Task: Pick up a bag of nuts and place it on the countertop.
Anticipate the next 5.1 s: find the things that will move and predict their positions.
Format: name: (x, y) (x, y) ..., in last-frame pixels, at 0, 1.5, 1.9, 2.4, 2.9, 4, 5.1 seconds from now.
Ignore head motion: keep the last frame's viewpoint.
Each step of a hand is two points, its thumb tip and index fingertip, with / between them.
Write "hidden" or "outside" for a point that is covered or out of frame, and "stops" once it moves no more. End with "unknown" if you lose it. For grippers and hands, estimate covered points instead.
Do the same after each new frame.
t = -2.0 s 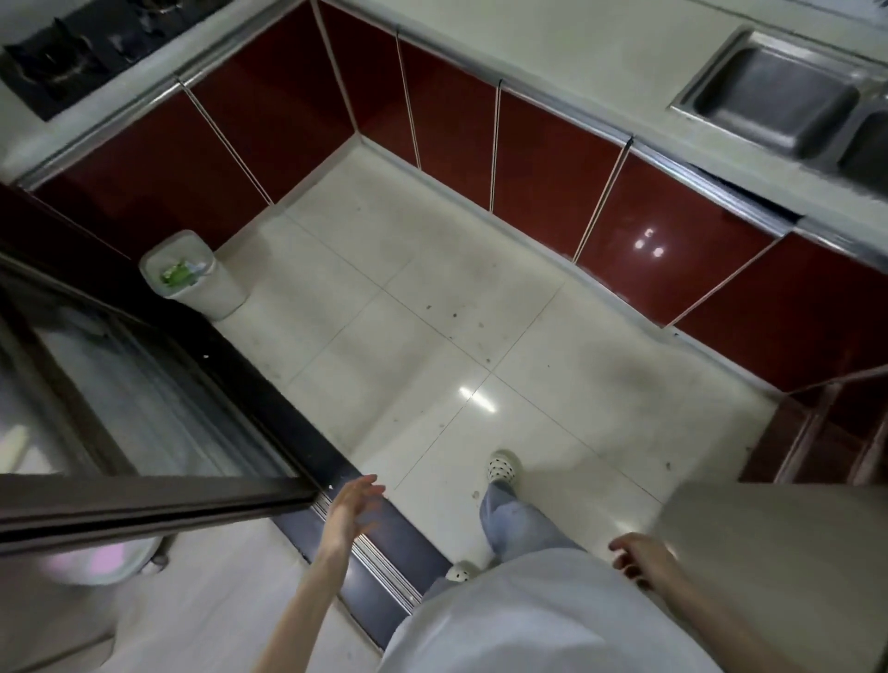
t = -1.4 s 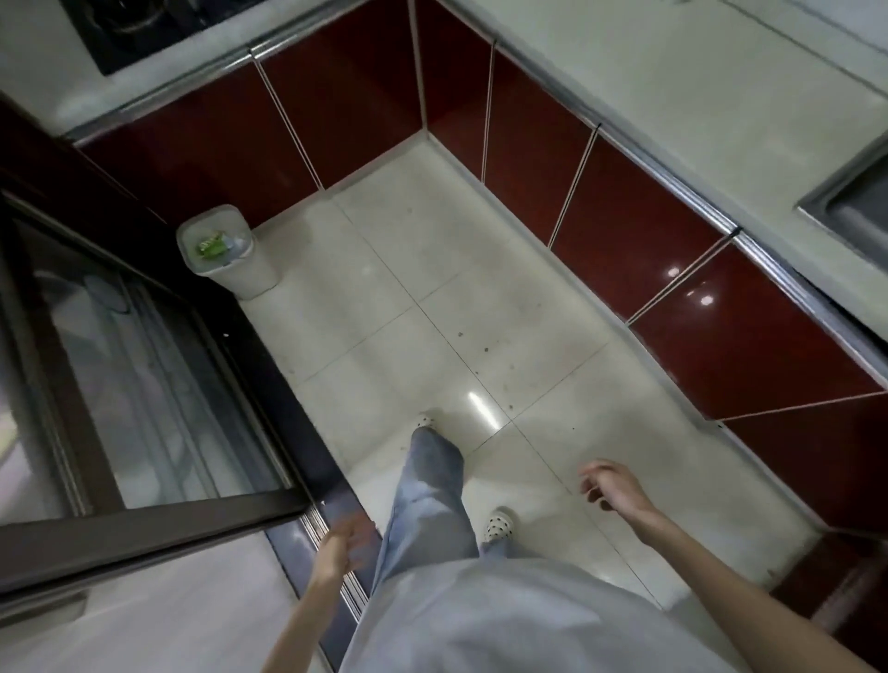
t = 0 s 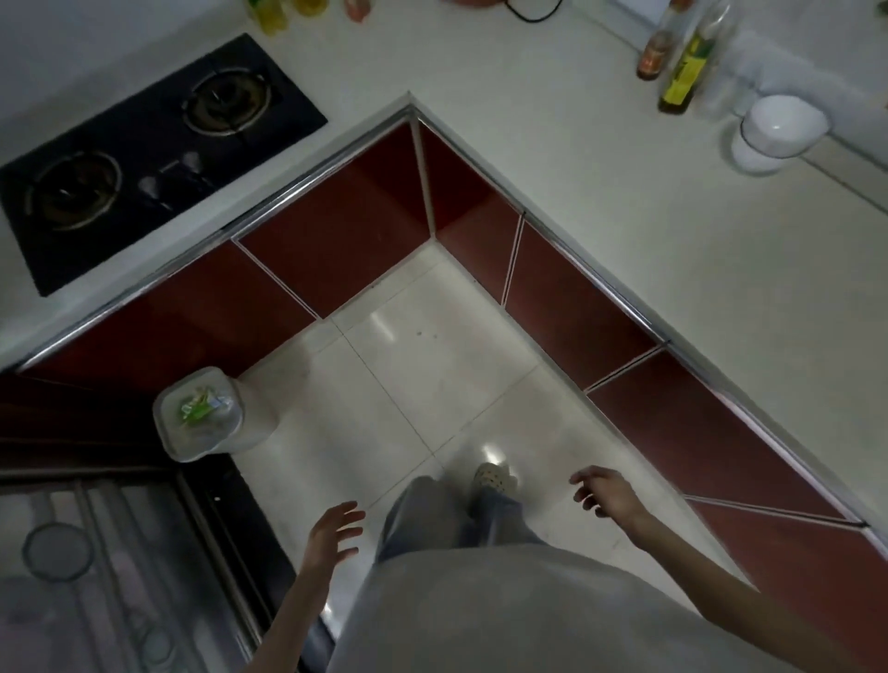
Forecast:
clear bag of nuts with red label: (357, 8) (357, 8) (357, 8) (357, 8) (365, 5) (434, 108) (456, 351)
left hand: (343, 509)/(358, 507) (284, 212)/(298, 218) (276, 162)/(288, 162) (253, 113)/(263, 107) (248, 121)/(259, 117) (326, 64)/(336, 60) (387, 158)/(397, 167)
right hand: (593, 487)/(572, 489) (474, 194)/(462, 196) (417, 98)/(405, 100) outside outside (412, 9)/(398, 5) (442, 298)/(438, 304)

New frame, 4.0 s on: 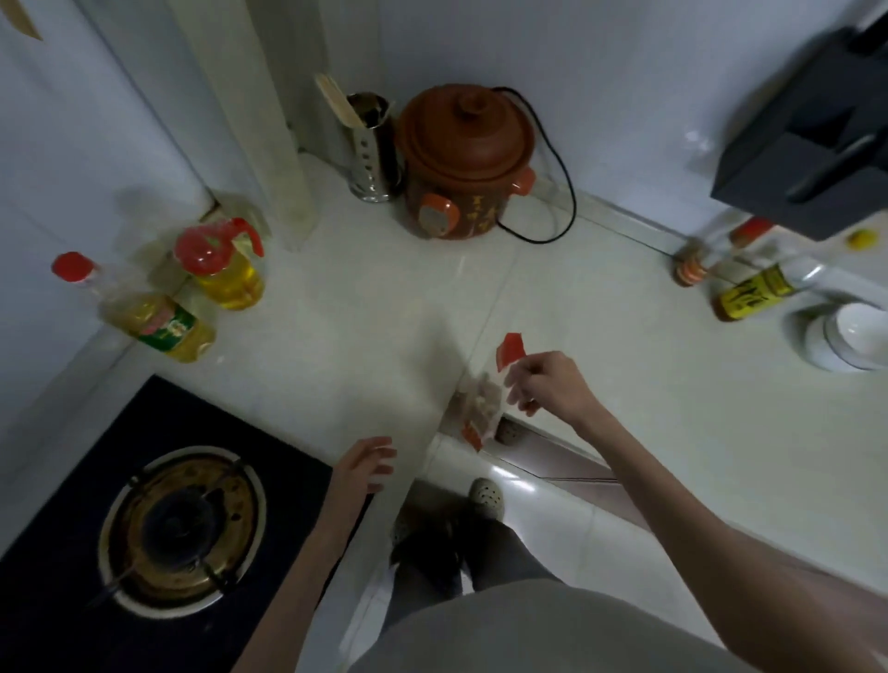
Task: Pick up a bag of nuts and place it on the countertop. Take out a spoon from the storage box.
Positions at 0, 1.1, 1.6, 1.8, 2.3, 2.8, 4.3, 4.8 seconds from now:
clear bag of nuts with red label: (491, 395) outside outside outside outside outside (880, 482) (869, 469)
left hand: (379, 454)/(393, 445) (547, 575)/(555, 569) (674, 586)/(684, 588) (708, 566)/(731, 578) (806, 511)/(822, 519) outside outside outside
right hand: (529, 387)/(509, 389) outside outside outside outside outside outside outside

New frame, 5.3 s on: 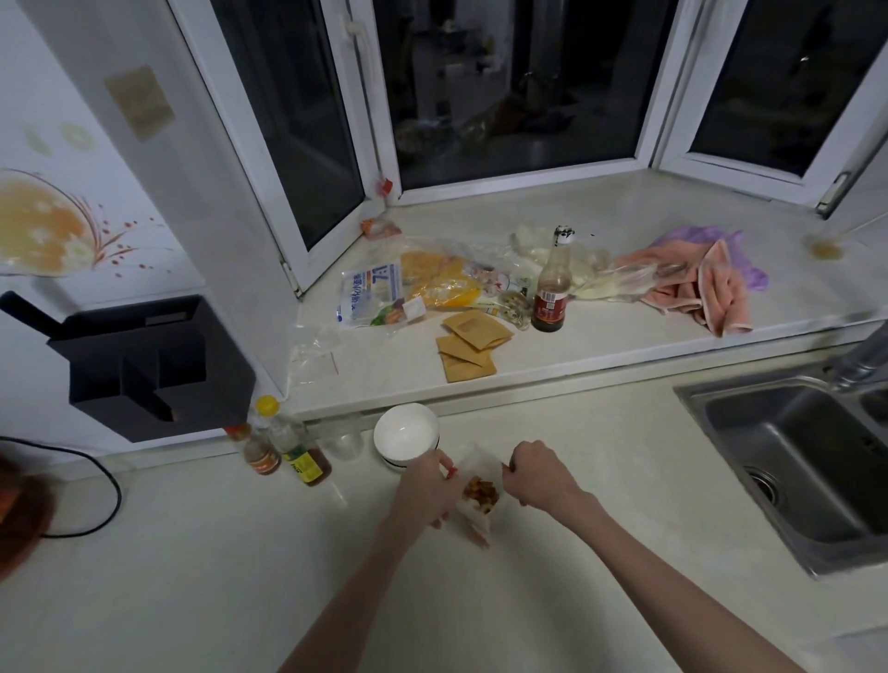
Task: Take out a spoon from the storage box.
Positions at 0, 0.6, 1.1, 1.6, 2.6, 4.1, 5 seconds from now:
clear bag of nuts with red label: (479, 497) (473, 485) (487, 500) (498, 518) (494, 532) (499, 538) (499, 538)
left hand: (453, 476)/(452, 473) (443, 459)/(443, 449) (452, 491)/(441, 479) (467, 505)/(456, 493) (452, 538)/(436, 556) (122, 643)/(133, 628) (120, 660)/(134, 641)
right hand: (507, 467)/(521, 485) (519, 445)/(539, 452) (543, 469)/(562, 480) (554, 486)/(569, 500) (537, 501)/(567, 513) (133, 388)/(139, 389) (144, 407)/(151, 398)

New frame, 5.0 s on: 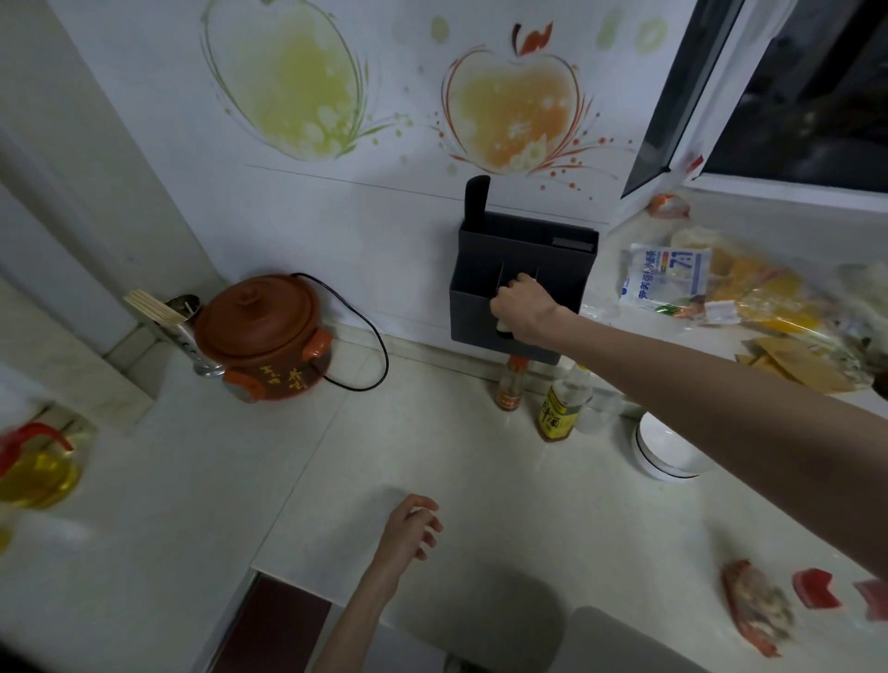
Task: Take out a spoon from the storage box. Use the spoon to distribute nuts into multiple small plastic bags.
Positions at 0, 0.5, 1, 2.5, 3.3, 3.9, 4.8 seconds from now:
white spoon with pink pattern: (502, 325) (558, 294) (775, 472) (786, 434) outside outside outside
small clear plastic bag: (598, 331) (598, 331) (598, 331) (605, 308) (836, 344) outside outside
left hand: (425, 521)/(438, 513) (500, 500)/(516, 498) (624, 478)/(639, 482) (622, 331)/(610, 325) (830, 337)/(840, 335) outside (885, 537)/outside
right hand: (505, 318)/(506, 311) (582, 296)/(576, 294) (790, 486)/(767, 500) (793, 445)/(814, 465) outside/(883, 417) outside outside

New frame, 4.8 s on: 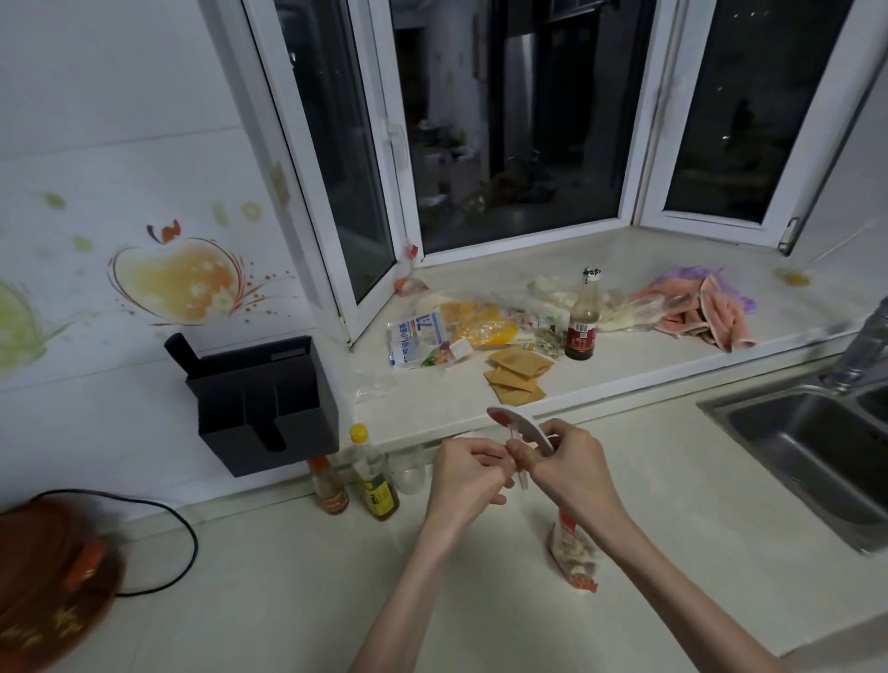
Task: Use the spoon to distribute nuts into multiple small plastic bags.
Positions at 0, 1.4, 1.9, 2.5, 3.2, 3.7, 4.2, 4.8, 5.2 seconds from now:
white spoon with pink pattern: (524, 427) (503, 480) (500, 477) (502, 464) (510, 484) (504, 492) (510, 495) (548, 509) (551, 497)
small clear plastic bag: (519, 461) (509, 521) (497, 520) (505, 517) (507, 528) (506, 530) (505, 531) (537, 555) (549, 535)
left hand: (512, 461)/(517, 461) (494, 501)/(507, 499) (497, 491)/(505, 496) (491, 491)/(497, 525) (501, 508)/(482, 538) (501, 519)/(488, 543) (498, 520)/(487, 527) (551, 554)/(557, 528) (600, 568)/(564, 507)
right hand: (509, 440)/(522, 452) (490, 491)/(503, 518) (509, 498)/(513, 518) (508, 484)/(508, 504) (513, 505)/(525, 531) (530, 512)/(539, 527) (533, 515)/(540, 529) (539, 525)/(578, 549) (554, 513)/(583, 534)

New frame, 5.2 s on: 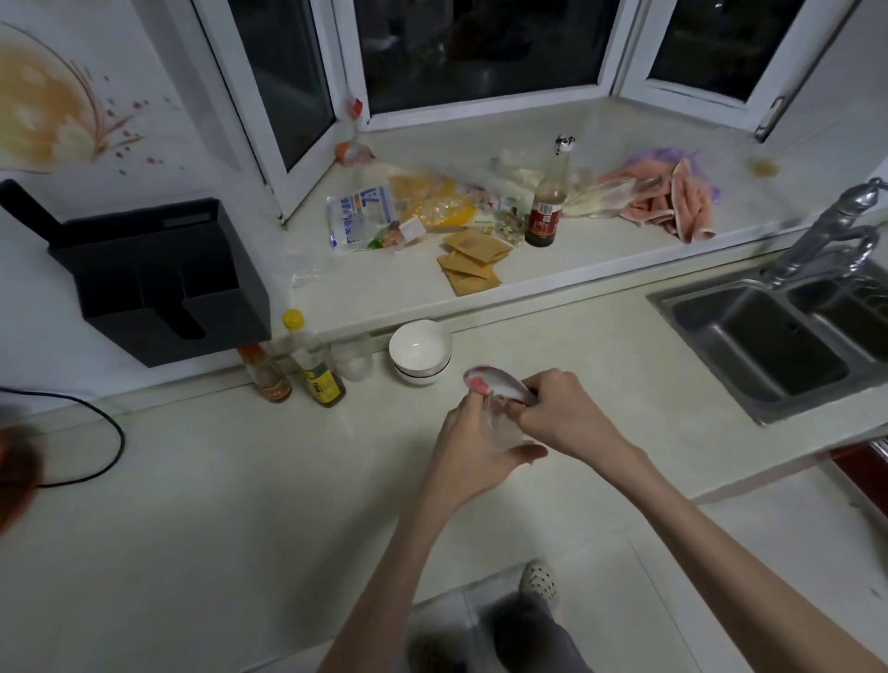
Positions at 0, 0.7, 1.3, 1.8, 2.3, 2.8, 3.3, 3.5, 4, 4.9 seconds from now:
clear bag of nuts with red label: (516, 438) (516, 438) (518, 440) (542, 421) (539, 428) (534, 430) (527, 426) (518, 429) (527, 419) (560, 404)
white spoon with pink pattern: (502, 384) (559, 369) (570, 389) (577, 402) (563, 410) (542, 415) (536, 412) (555, 409) (607, 415) (598, 361)
small clear plastic bag: (498, 423) (495, 420) (501, 423) (501, 423) (512, 407) (493, 416) (479, 416) (473, 414) (481, 404) (562, 390)
left hand: (545, 450)/(514, 394) (521, 413)/(499, 419) (517, 421)/(508, 417) (516, 426)/(506, 424) (524, 410)/(525, 409) (505, 417)/(506, 415) (487, 417)/(489, 416) (480, 414)/(481, 415) (489, 410)/(490, 401) (579, 389)/(561, 376)
right hand: (504, 401)/(532, 420) (585, 359)/(577, 358) (518, 394)/(518, 396) (614, 401)/(608, 402) (587, 411)/(584, 407) (575, 393)/(566, 403) (574, 410)/(566, 415) (594, 414)/(579, 416) (640, 419)/(627, 420) (623, 347)/(622, 362)

